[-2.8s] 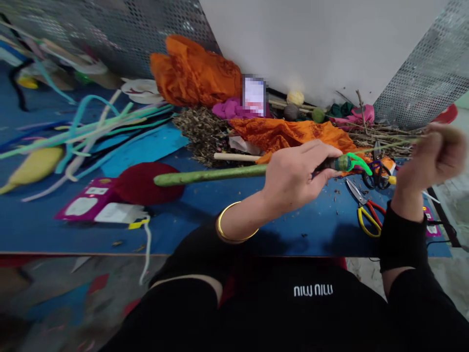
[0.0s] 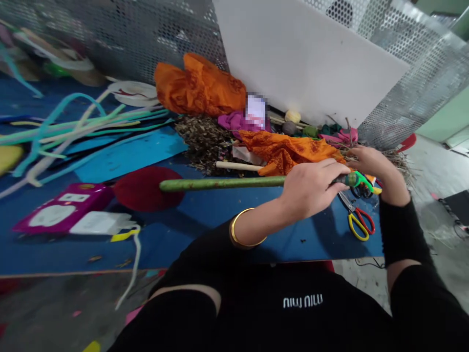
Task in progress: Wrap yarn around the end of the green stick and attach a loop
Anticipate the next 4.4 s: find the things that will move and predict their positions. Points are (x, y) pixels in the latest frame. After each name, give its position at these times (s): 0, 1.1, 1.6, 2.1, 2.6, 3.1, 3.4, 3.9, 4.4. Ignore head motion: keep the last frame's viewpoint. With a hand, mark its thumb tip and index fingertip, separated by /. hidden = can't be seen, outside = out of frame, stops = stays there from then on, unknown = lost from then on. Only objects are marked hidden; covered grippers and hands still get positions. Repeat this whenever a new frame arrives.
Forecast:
green stick with dark red head and bright green loop: (246, 182) (264, 191) (259, 195) (254, 193) (250, 192) (250, 193) (245, 193) (246, 195) (246, 197)
thin olive green yarn strand: hidden hidden hidden (339, 163) (352, 162) (351, 165) stops
left hand: (345, 185)/(347, 174) (343, 186)/(345, 176) (334, 191)/(336, 184) (326, 188)/(337, 180) (324, 186)/(332, 178) (328, 188)/(327, 179) (322, 189)/(325, 181) (320, 200)/(327, 194) (320, 205)/(327, 198)
right hand: (347, 163)/(348, 159) (341, 184)/(343, 171) (331, 192)/(336, 175) (326, 189)/(325, 200) (349, 211)/(334, 215) (319, 213)/(325, 222) (323, 215)/(326, 222) (353, 176)/(338, 181) (345, 178)/(332, 181)

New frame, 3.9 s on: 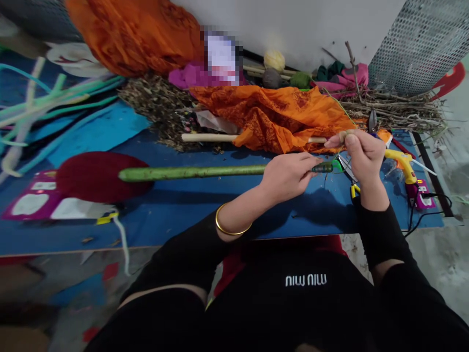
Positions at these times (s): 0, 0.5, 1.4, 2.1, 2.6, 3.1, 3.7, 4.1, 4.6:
green stick with dark red head and bright green loop: (209, 171) (211, 173) (203, 175) (199, 149) (204, 153) (211, 157) (219, 167) (219, 168) (213, 162)
thin olive green yarn strand: (347, 117) (348, 119) (351, 121) (344, 113) (342, 117) (348, 120) (352, 125) (353, 125) (341, 118)
left hand: (311, 171)/(322, 162) (313, 177)/(322, 167) (311, 163)/(321, 150) (302, 131)/(311, 117) (306, 139)/(315, 128) (312, 148)/(317, 142) (317, 168)/(323, 160) (316, 169)/(326, 158) (312, 153)/(323, 140)
right hand: (347, 133)/(330, 143) (337, 137)/(322, 145) (312, 156)/(315, 160) (324, 157)/(315, 144) (334, 154)/(322, 170) (313, 172)/(312, 180) (335, 140)/(322, 149) (324, 140)/(325, 153) (320, 141)/(323, 151)

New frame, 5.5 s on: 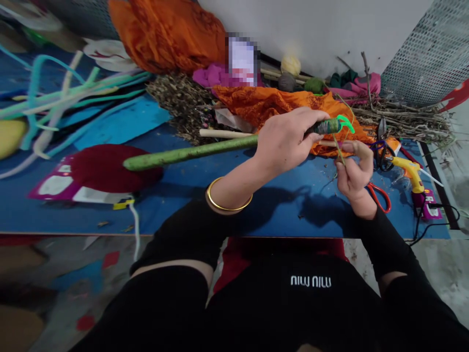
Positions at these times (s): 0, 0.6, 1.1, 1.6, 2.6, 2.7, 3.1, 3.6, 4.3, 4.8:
green stick with dark red head and bright green loop: (217, 148) (222, 153) (228, 157) (232, 163) (233, 160) (230, 157) (224, 153) (220, 149) (206, 147) (212, 149)
thin olive green yarn strand: (350, 112) (351, 123) (355, 124) (355, 129) (346, 122) (345, 121) (344, 117) (345, 118) (352, 121) (344, 123)
left hand: (312, 136)/(327, 119) (320, 146)/(328, 138) (322, 160)/(330, 154) (323, 173)/(331, 166) (324, 159)/(337, 147) (322, 152)/(334, 140) (317, 146)/(329, 132) (313, 139)/(325, 124) (312, 136)/(325, 121) (315, 145)/(328, 131)
right hand: (333, 164)/(332, 169) (319, 176)/(326, 190) (360, 155)/(344, 170) (356, 147)/(338, 158) unknown

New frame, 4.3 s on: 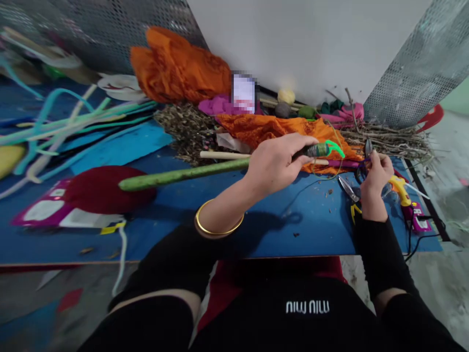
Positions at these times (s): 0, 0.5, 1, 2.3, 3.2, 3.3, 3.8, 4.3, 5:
green stick with dark red head and bright green loop: (209, 170) (213, 172) (219, 175) (237, 183) (235, 184) (231, 183) (228, 178) (221, 168) (224, 174)
thin olive green yarn strand: (341, 142) (333, 145) (338, 146) (337, 152) (333, 149) (333, 149) (333, 145) (331, 140) (330, 147)
left hand: (305, 157)/(316, 144) (308, 164)/(320, 152) (312, 170)/(319, 161) (316, 195)/(322, 192) (315, 190)/(323, 182) (313, 186)/(321, 178) (311, 177)/(318, 169) (311, 161)/(317, 155) (311, 167)/(318, 160)
right hand: (373, 150)/(370, 157) (318, 176)/(316, 186) (317, 186)/(317, 197) (336, 163)/(325, 169) (329, 163)/(323, 168) (337, 157)/(333, 166) (331, 162)/(340, 174) (331, 189)/(335, 198) (328, 180)/(324, 194)

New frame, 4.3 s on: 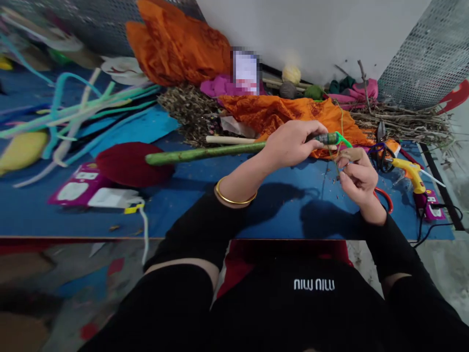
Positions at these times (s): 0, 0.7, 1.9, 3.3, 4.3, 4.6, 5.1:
green stick with dark red head and bright green loop: (226, 151) (230, 158) (235, 163) (233, 160) (228, 153) (227, 155) (229, 157)
thin olive green yarn strand: (341, 120) (341, 128) (343, 133) (339, 131) (337, 125) (331, 127) (331, 130)
left hand: (319, 145)/(324, 139) (319, 151)/(326, 145) (323, 168)/(330, 162) (321, 155)/(330, 148) (319, 144)/(328, 137) (318, 148)/(327, 141) (321, 155)/(328, 148)
right hand: (340, 173)/(344, 184) (337, 165)/(332, 179) (357, 149)/(348, 162) (374, 134)/(370, 148) (324, 188)/(330, 188) (335, 178)/(329, 185) (345, 155)/(342, 171)

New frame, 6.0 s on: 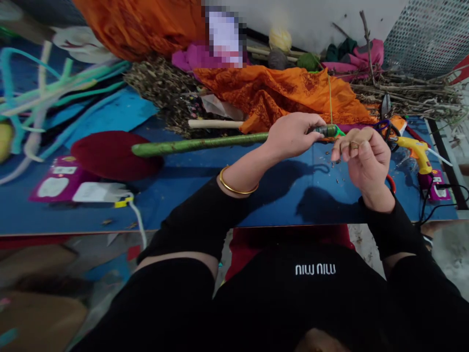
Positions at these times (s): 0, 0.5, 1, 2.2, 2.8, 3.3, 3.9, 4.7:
green stick with dark red head and bright green loop: (216, 142) (208, 141) (219, 147) (234, 151) (235, 153) (223, 146) (209, 137) (215, 143)
thin olive green yarn strand: (331, 104) (345, 105) (342, 107) (351, 112) (336, 115) (335, 109) (333, 94) (328, 102)
left hand: (318, 134)/(325, 132) (315, 123)/(321, 116) (322, 145)/(327, 144) (332, 168)/(341, 167) (331, 171)/(337, 172) unknown
right hand: (364, 140)/(352, 157) (371, 129)/(360, 145) (350, 136)/(349, 131) (390, 121)/(378, 123) (360, 117)/(355, 123) (337, 124)/(339, 135) (328, 139)/(329, 147) (323, 150)/(326, 163)

